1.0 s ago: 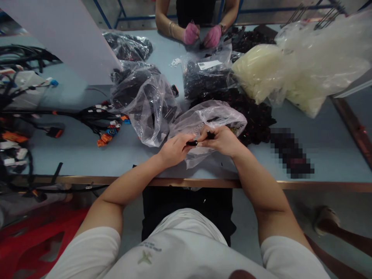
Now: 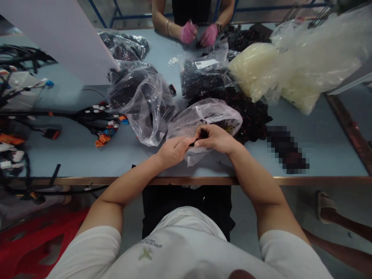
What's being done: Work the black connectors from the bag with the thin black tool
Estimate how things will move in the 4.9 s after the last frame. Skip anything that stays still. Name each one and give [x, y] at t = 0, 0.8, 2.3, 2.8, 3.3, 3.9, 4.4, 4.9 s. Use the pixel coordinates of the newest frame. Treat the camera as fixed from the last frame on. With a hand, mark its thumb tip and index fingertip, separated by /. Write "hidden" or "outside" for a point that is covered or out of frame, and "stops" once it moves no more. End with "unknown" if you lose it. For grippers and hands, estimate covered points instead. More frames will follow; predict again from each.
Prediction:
thin black tool: [203, 134] [216, 127] [213, 133] [213, 133] [212, 133] stops
left hand: [192, 146]/[196, 141] [193, 140]/[192, 133] stops
right hand: [193, 145]/[197, 140] [215, 118]/[205, 131] [198, 133]/[201, 137] [199, 134]/[201, 137] [198, 134]/[200, 138] [197, 139]/[198, 143] [199, 134]/[201, 138] [197, 136]/[200, 140]

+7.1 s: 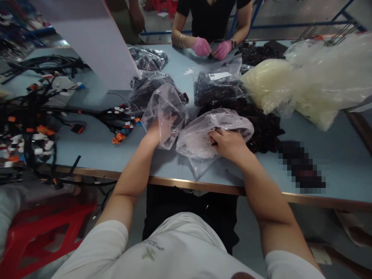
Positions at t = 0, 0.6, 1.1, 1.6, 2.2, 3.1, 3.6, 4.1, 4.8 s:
thin black tool: [214, 143] [210, 143] [213, 140] [218, 136] [222, 139] [217, 142] [215, 139] [210, 142] [219, 141]
small black connector: hidden hidden [146, 107] [193, 135] [195, 141] [197, 146] stops
left hand: [177, 127]/[175, 118] [168, 122]/[170, 123] [141, 107]/[145, 101] [195, 134]/[195, 128] [199, 144]/[201, 138] [201, 148]/[200, 145] [202, 146]/[200, 144] [199, 143]/[200, 141] [198, 146]/[198, 136]
right hand: [216, 142]/[210, 135] [212, 141]/[208, 141] [214, 140]/[209, 135] [210, 135]/[206, 135] [205, 138]/[204, 138] [202, 146]/[204, 147] [202, 145]/[208, 144] [210, 140]/[206, 140] [204, 141]/[200, 142]

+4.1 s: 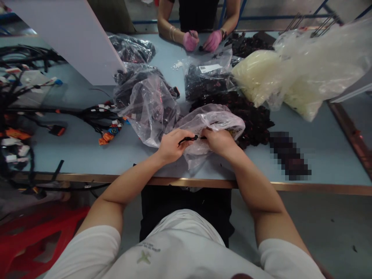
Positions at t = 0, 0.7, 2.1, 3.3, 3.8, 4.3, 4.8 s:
thin black tool: [203, 138] [212, 137] [224, 131] [217, 136] [218, 137] [217, 138] [215, 142]
right hand: [203, 136]/[200, 136] [197, 138]/[193, 138] [215, 126]/[208, 134] [200, 137]/[201, 141] [202, 137]/[201, 141] [201, 139]/[200, 141] [200, 141]/[200, 145]

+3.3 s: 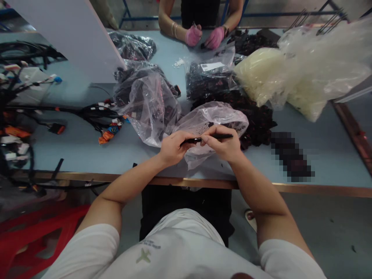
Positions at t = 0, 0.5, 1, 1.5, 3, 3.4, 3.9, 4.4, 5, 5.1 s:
thin black tool: [219, 136] [220, 137] [219, 138] [216, 142] [244, 124] [233, 139] [204, 142] [213, 132] [211, 140] [211, 141]
small black connector: [192, 140] [192, 141] [193, 141] [192, 141] [265, 92] hidden hidden hidden hidden hidden
small black connector: hidden hidden hidden hidden [183, 141] [182, 137] [187, 137] [189, 136] [189, 140] [189, 141]
left hand: [196, 143]/[197, 137] [195, 143]/[197, 138] [196, 143]/[197, 138] [195, 142]/[197, 139] [198, 149]/[190, 134] [186, 141]/[189, 134] [196, 141]/[192, 136] [196, 141]/[196, 131] [196, 142]/[193, 137] [196, 143]/[193, 138]
right hand: [201, 137]/[202, 141] [203, 137]/[202, 141] [202, 138]/[201, 141] [201, 141]/[201, 145] [258, 105]/[236, 109] [218, 134]/[212, 146] [205, 138]/[202, 139] [204, 133]/[199, 132] [194, 140]/[195, 140] [194, 141]/[195, 141]

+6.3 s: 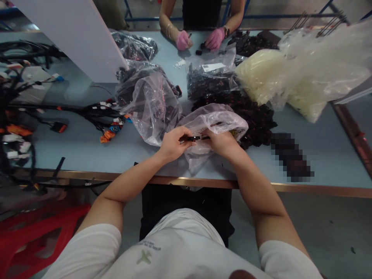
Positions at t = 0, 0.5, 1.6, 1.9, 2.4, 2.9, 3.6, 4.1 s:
thin black tool: [206, 138] [210, 134] [208, 132] [218, 126] [221, 131] [218, 134] [217, 137] [217, 138]
right hand: [204, 138]/[201, 138] [203, 135]/[200, 134] [196, 143]/[199, 140] [209, 127]/[201, 133] [211, 131]/[206, 130] [203, 134]/[205, 135] [202, 137]/[202, 139] [204, 138]/[202, 139]

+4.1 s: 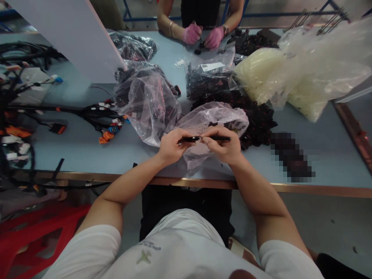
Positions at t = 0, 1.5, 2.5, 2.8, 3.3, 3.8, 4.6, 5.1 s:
thin black tool: [217, 138] [217, 141] [274, 135] [277, 113] [204, 144] [204, 139] [216, 131] [217, 132]
small black connector: [191, 139] [190, 140] [245, 126] hidden hidden hidden hidden hidden
left hand: [197, 142]/[192, 138] [197, 144]/[193, 138] [184, 145]/[182, 133] [142, 109]/[143, 103] unknown
right hand: [203, 139]/[202, 140] [204, 141]/[202, 143] [244, 128]/[230, 127] [263, 105]/[262, 106] [206, 138]/[200, 138] [207, 137]/[203, 137] [205, 133]/[203, 133] [204, 133]/[202, 131]

